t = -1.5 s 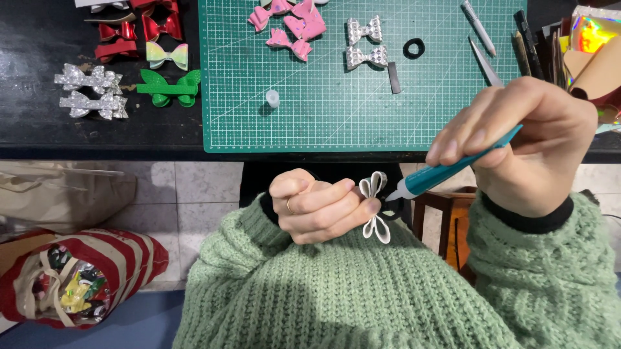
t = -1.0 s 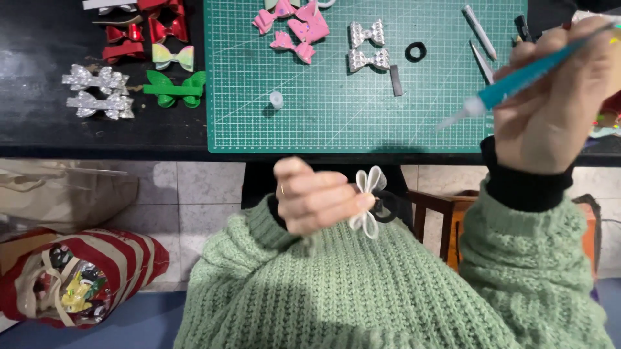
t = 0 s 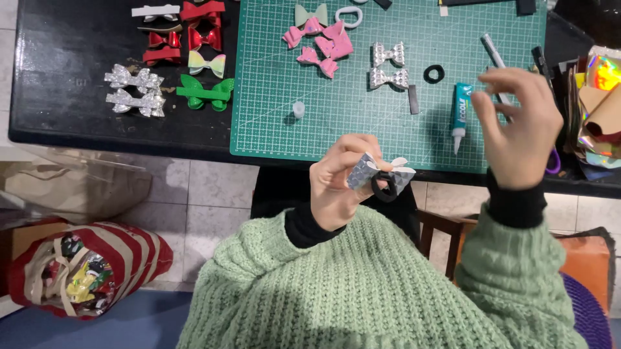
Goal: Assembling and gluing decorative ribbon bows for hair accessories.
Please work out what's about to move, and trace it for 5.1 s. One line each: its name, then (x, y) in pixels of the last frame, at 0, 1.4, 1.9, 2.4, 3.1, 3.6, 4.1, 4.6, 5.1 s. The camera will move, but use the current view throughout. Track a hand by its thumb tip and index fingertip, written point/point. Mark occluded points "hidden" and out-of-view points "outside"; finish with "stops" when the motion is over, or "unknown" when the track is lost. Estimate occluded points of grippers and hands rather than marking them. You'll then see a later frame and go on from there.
silver bow with black hair tie: (381, 175) (385, 173) (382, 171) (374, 144) (371, 130) (365, 130) stops
left hand: (388, 187)/(385, 167) (388, 182)/(388, 163) (379, 176)/(384, 164) (374, 151)/(377, 136) (368, 136)/(372, 119) (366, 136)/(371, 123) (368, 137)/(372, 130) (367, 139)/(370, 122) (365, 140)/(368, 119)
right hand: (472, 93)/(484, 76) (393, 181)/(407, 169) (390, 185)/(416, 168) (388, 163)/(407, 142) (382, 153)/(400, 131) (454, 128)/(455, 117) (454, 109)/(453, 102) (386, 128)/(387, 124) (380, 133)/(381, 127)

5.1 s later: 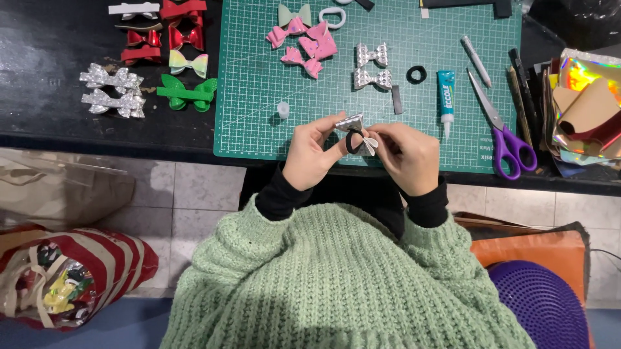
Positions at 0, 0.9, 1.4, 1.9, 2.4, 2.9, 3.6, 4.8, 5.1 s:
left hand: (356, 141)/(358, 121) (359, 143)/(361, 125) (359, 143)/(359, 120) (359, 144)/(359, 122) (360, 144)/(362, 125) (363, 144)/(365, 130) (361, 144)/(362, 126) (361, 145)/(363, 127) (362, 144)/(365, 131)

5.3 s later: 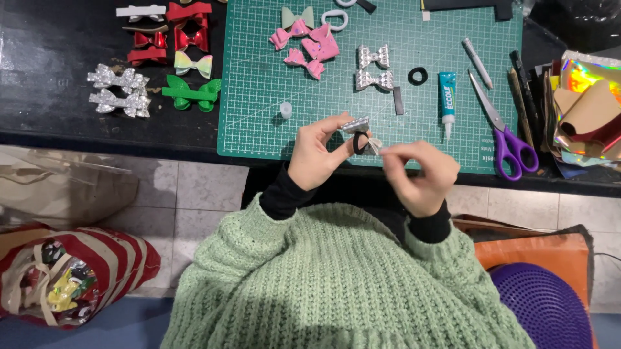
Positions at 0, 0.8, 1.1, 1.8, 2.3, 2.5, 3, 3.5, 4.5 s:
silver bow with black hair tie: (362, 137) (362, 135) (363, 137) (359, 145) (359, 143) (359, 143) (342, 166) (327, 177) (323, 183)
silver textured bow: (374, 80) (374, 80) (374, 80) (374, 80) (374, 80) (374, 80) (375, 77) (361, 127) (362, 128)
silver textured bow: (373, 56) (373, 56) (373, 56) (373, 56) (373, 56) (373, 56) (373, 56) (373, 56) (366, 96)
left hand: (363, 142)/(364, 130) (363, 142)/(364, 133) (361, 142)/(363, 134) (363, 151)/(367, 138) (359, 150)/(361, 131) (359, 150)/(361, 133) (345, 170)/(348, 160) (332, 181)/(333, 171) (331, 188)/(332, 176)
right hand: (387, 153)/(387, 146) (373, 149)/(382, 139) (365, 169)/(373, 162) (396, 129)/(393, 128) (367, 140)/(371, 133) (366, 140)/(369, 133) (386, 89)/(389, 69) (361, 129)/(367, 123) (387, 80)/(373, 83)

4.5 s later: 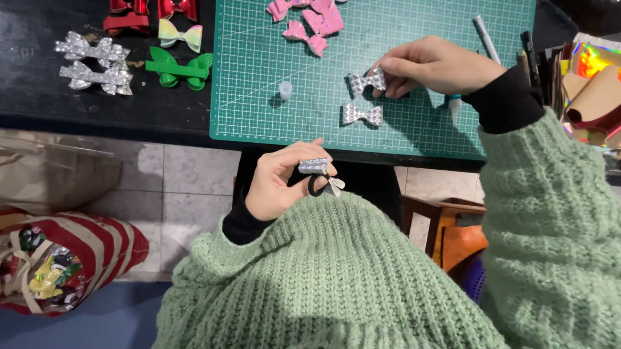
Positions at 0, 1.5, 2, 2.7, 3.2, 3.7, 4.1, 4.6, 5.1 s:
silver textured bow: (361, 115) (361, 115) (361, 115) (362, 118) (369, 131) (362, 135) stops
right hand: (389, 65)/(374, 67) (396, 121)/(407, 112) (383, 126)/(398, 131) (371, 128)/(384, 108) (376, 135)/(389, 121) (373, 146)/(391, 125) (373, 146)/(391, 126) (372, 146)/(393, 124) (369, 147)/(377, 124)

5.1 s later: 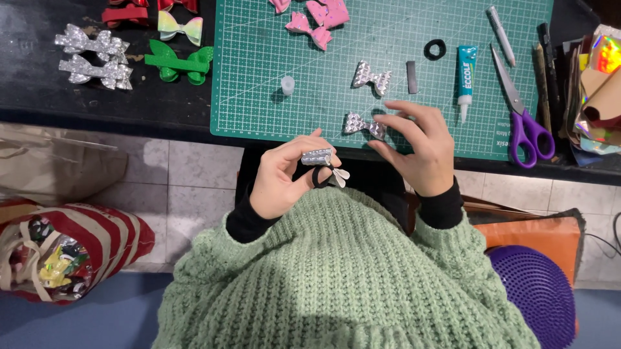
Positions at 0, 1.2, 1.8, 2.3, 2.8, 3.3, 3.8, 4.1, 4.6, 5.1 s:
silver bow with black hair tie: (324, 168) (362, 191) (362, 189) (363, 191) (336, 170) (343, 160) (349, 162) (349, 155) stops
silver textured bow: (365, 125) (391, 161) (396, 166) (396, 169) (371, 122) stops
left hand: (331, 172)/(331, 161) (363, 201)/(368, 194) (359, 199)/(370, 196) (359, 198)/(371, 195) (343, 176)/(347, 159) (347, 165)/(353, 154) (352, 167)/(359, 154) (351, 160)/(358, 146) stops
right hand: (373, 142)/(383, 118) (386, 176)/(399, 171) (393, 177)/(406, 174) (392, 176)/(402, 178) (379, 136)/(394, 112) (379, 134)/(394, 115) (393, 127)/(400, 143) (394, 126)/(402, 146) (394, 128)/(401, 146) (390, 133)/(400, 142)

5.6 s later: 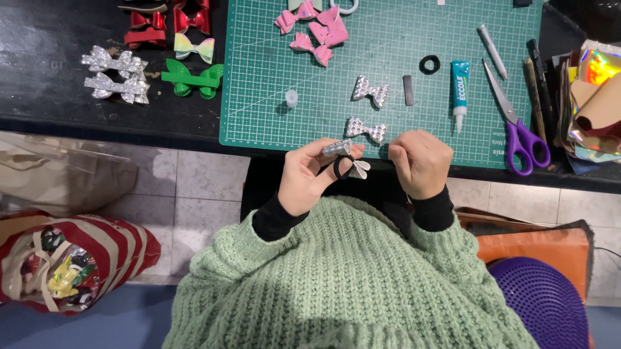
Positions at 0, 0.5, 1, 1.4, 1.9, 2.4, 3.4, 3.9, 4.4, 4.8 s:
silver bow with black hair tie: (345, 160) (345, 159) (346, 159) (346, 159) (348, 159) (348, 159) (360, 171) (380, 172) (379, 178) (379, 181)
left hand: (348, 163)/(353, 150) (347, 163)/(353, 150) (350, 163)/(356, 151) (350, 163)/(356, 151) (351, 163)/(356, 152) (352, 166)/(356, 152) (359, 179)/(362, 163) (346, 163)/(358, 133) (367, 188)/(371, 161) (366, 183)/(372, 165)
right hand: (389, 141)/(396, 151) (387, 142)/(397, 151) (388, 142)/(396, 152) (387, 141)/(396, 151) (387, 141)/(397, 151) (388, 140)/(396, 151) (359, 215)/(383, 163) (376, 180)/(396, 163) (379, 179)/(395, 165) (378, 182)/(402, 168)

